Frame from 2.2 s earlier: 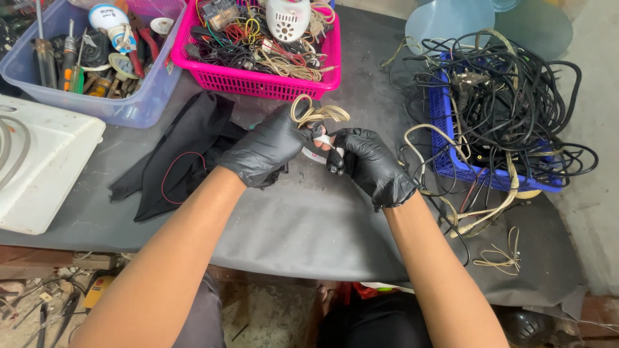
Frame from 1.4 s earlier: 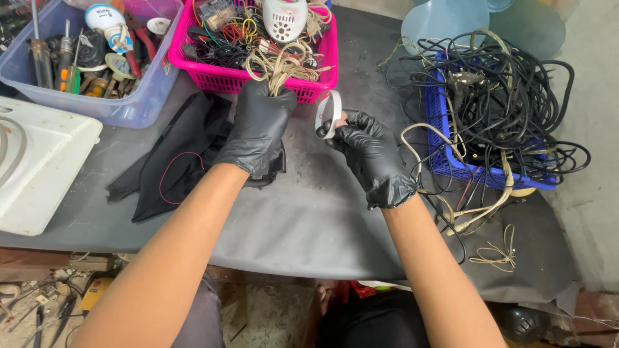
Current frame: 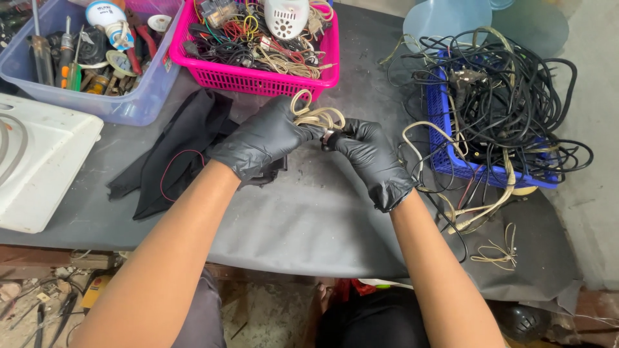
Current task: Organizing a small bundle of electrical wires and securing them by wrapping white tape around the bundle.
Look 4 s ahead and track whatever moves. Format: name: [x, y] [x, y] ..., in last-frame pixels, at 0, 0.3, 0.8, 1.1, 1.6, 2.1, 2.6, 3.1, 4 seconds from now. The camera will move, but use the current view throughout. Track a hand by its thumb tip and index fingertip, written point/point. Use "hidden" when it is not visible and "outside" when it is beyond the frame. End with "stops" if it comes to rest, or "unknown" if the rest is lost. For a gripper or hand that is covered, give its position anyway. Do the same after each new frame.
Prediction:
coiled beige wire bundle: [311, 116] [310, 118] [308, 117] [308, 116] [306, 114] [308, 119] [309, 119] [306, 116] [301, 103]
white tape roll with red core: [327, 138] [324, 142] [324, 140] [324, 139] [323, 140] [322, 143] [322, 142] [318, 142] [326, 121]
left hand: [328, 130]/[327, 121] [315, 128]/[319, 120] [318, 127]/[318, 118] [317, 127]/[317, 119] [311, 125]/[311, 117] [312, 128]/[315, 125] [312, 129]/[316, 124] [316, 124]/[317, 118] [330, 113]/[326, 102]
right hand: [319, 139]/[319, 133] [317, 135]/[320, 136] [323, 131]/[323, 136] [321, 134]/[324, 137] [325, 133]/[320, 130] [317, 138]/[319, 140] [317, 139]/[319, 139] [319, 140]/[317, 138] [345, 111]/[352, 99]

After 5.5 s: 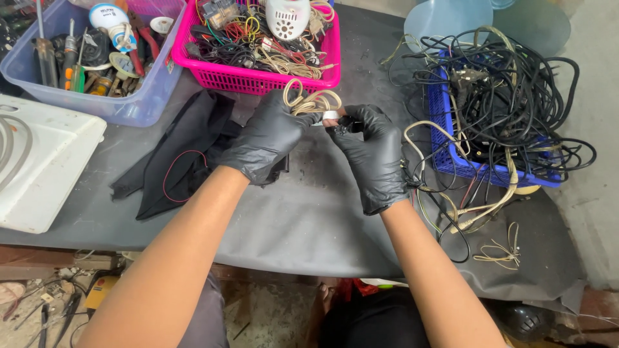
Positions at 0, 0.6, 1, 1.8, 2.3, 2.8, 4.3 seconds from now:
coiled beige wire bundle: [306, 103] [306, 109] [296, 105] [319, 122] [312, 124] [311, 129] [283, 91]
white tape roll with red core: [328, 118] [329, 121] [328, 118] [332, 131] [331, 131] [340, 136] [327, 132]
left hand: [340, 112]/[337, 103] [316, 115]/[322, 103] [311, 115]/[311, 100] [334, 136]/[331, 127] [320, 135]/[321, 125] [326, 141]/[323, 129] [286, 100]/[285, 110]
right hand: [321, 122]/[338, 111] [340, 115]/[342, 113] [353, 111]/[357, 108] [335, 124]/[340, 115] [349, 112]/[353, 109] [372, 105]/[372, 106] [366, 105]/[370, 101]

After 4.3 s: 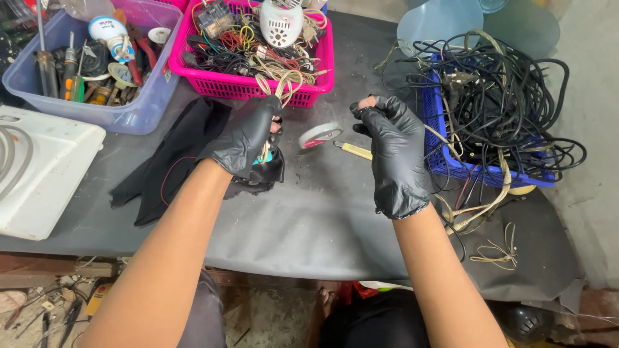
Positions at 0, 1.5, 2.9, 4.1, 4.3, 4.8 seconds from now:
coiled beige wire bundle: [277, 97] [305, 99] [304, 101] [307, 95] [312, 96] [315, 97]
white tape roll with red core: [320, 135] [317, 150] [312, 152] [312, 158] stops
left hand: [280, 105]/[279, 115] [307, 113]/[306, 120] [307, 111]/[302, 95] [294, 115]/[301, 90] [295, 116]/[306, 87] [304, 112]/[314, 89]
right hand: [358, 108]/[362, 104] [339, 111]/[346, 104] [340, 110]/[345, 105] [326, 117]/[333, 110] [326, 115]/[332, 109] [331, 111]/[339, 103]

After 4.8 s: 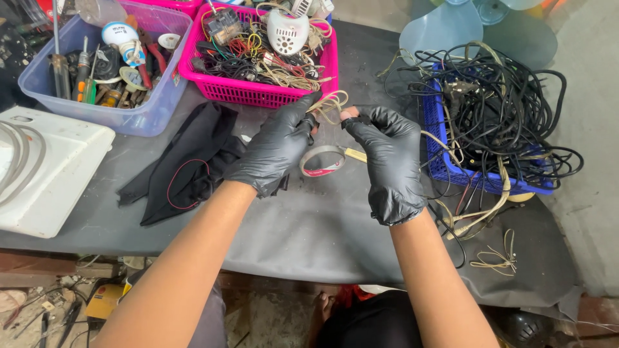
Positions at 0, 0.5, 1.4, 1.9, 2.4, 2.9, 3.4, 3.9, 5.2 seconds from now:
coiled beige wire bundle: [321, 104] [321, 104] [324, 109] [319, 100] [326, 110] [326, 114] [326, 120] [328, 123] [338, 129]
white tape roll with red core: [322, 160] [318, 153] [320, 151] [331, 148] [322, 163] [330, 157] [330, 144] [331, 155] [336, 158]
left hand: [310, 118]/[320, 97] [312, 119]/[315, 98] [309, 131]/[313, 97] [310, 126]/[310, 93] [317, 128]/[315, 97] [318, 133]/[325, 103] [317, 140]/[327, 106] [318, 142]/[323, 110] [332, 139]/[337, 125]
right hand: [337, 118]/[344, 111] [336, 116]/[344, 109] [336, 112]/[343, 106] [347, 108]/[354, 102] [335, 112]/[339, 110] [332, 107]/[339, 102] [332, 101]/[339, 98] [326, 95]/[333, 91] [326, 95]/[336, 90]

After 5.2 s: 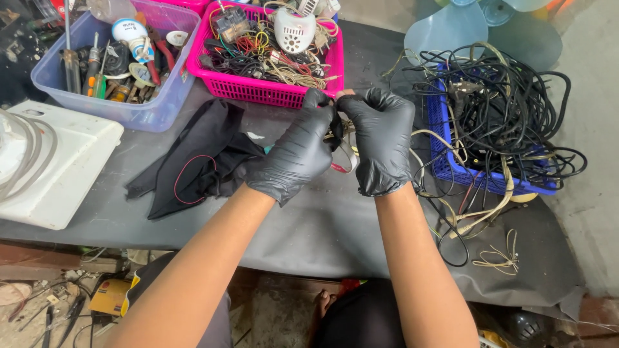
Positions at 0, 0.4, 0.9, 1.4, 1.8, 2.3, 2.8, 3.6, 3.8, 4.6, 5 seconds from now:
coiled beige wire bundle: [343, 129] [342, 137] [350, 136] [349, 132] [344, 119] [350, 123] [353, 131] [340, 103] [346, 104] [356, 117] [350, 114]
white tape roll with red core: [340, 158] [339, 164] [343, 162] [347, 161] [339, 145] [351, 150] [357, 161] [340, 129] [342, 130] [346, 131] [340, 127]
left hand: [337, 139]/[342, 125] [346, 149]/[347, 143] [342, 143]/[341, 142] [354, 136]/[356, 121] [343, 130]/[347, 106] [347, 129]/[351, 95] [363, 136]/[366, 114] [333, 112]/[327, 98] [340, 115]/[337, 97] [348, 120]/[356, 104] [338, 107]/[342, 91]
right hand: [332, 95]/[342, 90] [339, 101]/[348, 99] [336, 121]/[341, 115] [341, 96]/[340, 107] [358, 96]/[348, 104] [377, 110]/[383, 100] [365, 122]/[363, 113] [332, 136]/[336, 131] [333, 141]/[333, 147] [338, 140]/[334, 138] [330, 141]/[330, 135]

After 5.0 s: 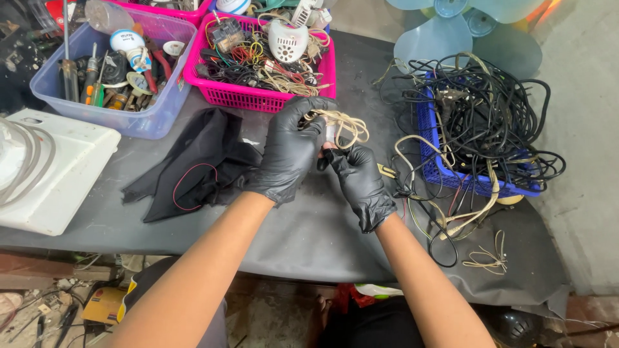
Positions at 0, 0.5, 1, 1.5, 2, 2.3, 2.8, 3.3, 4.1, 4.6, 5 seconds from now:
coiled beige wire bundle: [338, 121] [342, 128] [348, 135] [352, 155] [344, 155] [339, 150] [320, 126] [329, 120] [320, 104] [330, 116] [337, 133]
white tape roll with red core: [329, 133] [330, 135] [338, 109] [345, 124] [353, 120] [358, 118] [345, 118] [322, 137] [304, 126] [317, 159] [325, 154]
left hand: [326, 115]/[329, 99] [331, 119]/[331, 107] [342, 121]/[345, 114] [353, 144]/[352, 135] [337, 150]/[337, 143] [326, 145]/[326, 139] [321, 126]/[320, 117] [313, 118]/[308, 111] [303, 101]/[299, 95] [318, 113]/[313, 106] [339, 132]/[340, 123]
right hand: [320, 147]/[320, 141] [320, 137]/[318, 134] [320, 141]/[324, 123] [364, 125]/[356, 107] [342, 131]/[360, 106] [353, 122]/[373, 97] [337, 140]/[355, 111] [308, 165]/[319, 147] [314, 159]/[327, 154] [336, 135]/[366, 103] [337, 140]/[342, 120]

